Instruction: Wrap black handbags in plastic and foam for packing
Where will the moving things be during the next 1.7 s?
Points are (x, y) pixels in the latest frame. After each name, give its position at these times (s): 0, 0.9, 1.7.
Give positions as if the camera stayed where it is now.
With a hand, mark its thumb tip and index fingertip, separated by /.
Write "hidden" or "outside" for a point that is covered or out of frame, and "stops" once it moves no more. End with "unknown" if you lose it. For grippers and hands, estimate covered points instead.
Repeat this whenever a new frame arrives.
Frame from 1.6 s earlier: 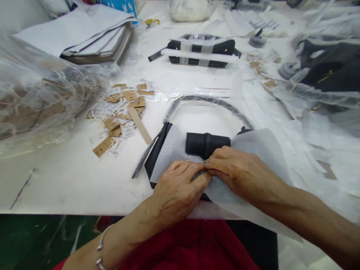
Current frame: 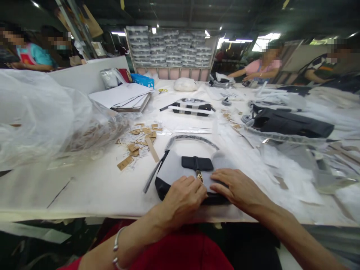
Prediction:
left hand: (202, 195)/(201, 193) (175, 179)/(176, 177) (197, 165)/(194, 166)
right hand: (213, 184)/(210, 178) (216, 171)/(211, 163) (201, 189)/(199, 171)

